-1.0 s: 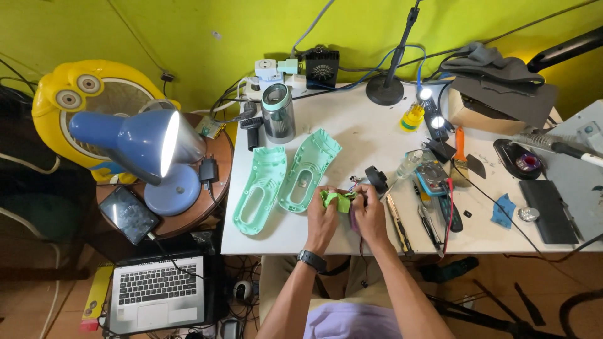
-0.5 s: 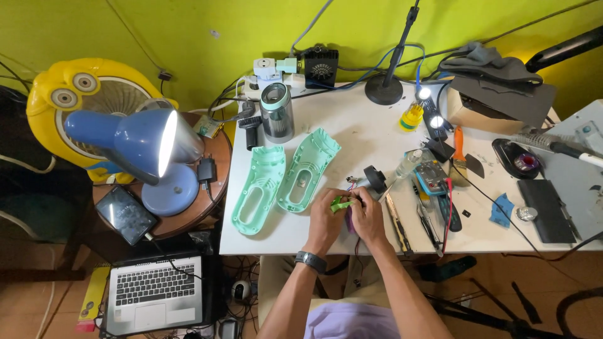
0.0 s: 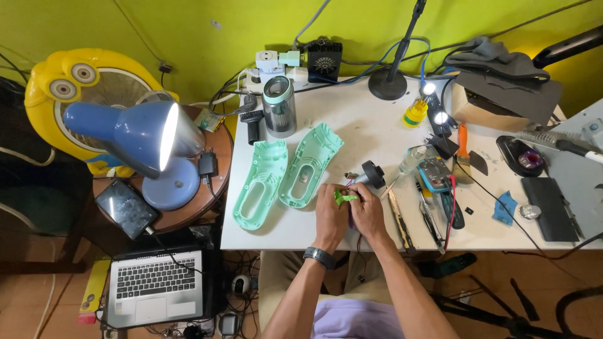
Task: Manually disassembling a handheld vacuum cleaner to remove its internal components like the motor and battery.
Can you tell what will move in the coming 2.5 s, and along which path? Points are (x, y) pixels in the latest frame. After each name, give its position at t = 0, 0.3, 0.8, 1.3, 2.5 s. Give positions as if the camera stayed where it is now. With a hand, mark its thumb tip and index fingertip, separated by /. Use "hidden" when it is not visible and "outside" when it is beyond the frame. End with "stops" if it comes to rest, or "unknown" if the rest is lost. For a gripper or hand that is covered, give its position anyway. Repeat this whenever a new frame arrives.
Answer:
slim metal screwdriver: (399, 218) (399, 218) (406, 207) (373, 208) (362, 198)
right hand: (351, 194)/(347, 195) (355, 198)/(357, 187) (405, 224)/(412, 212) (381, 223)/(374, 219) (370, 207)/(369, 200)

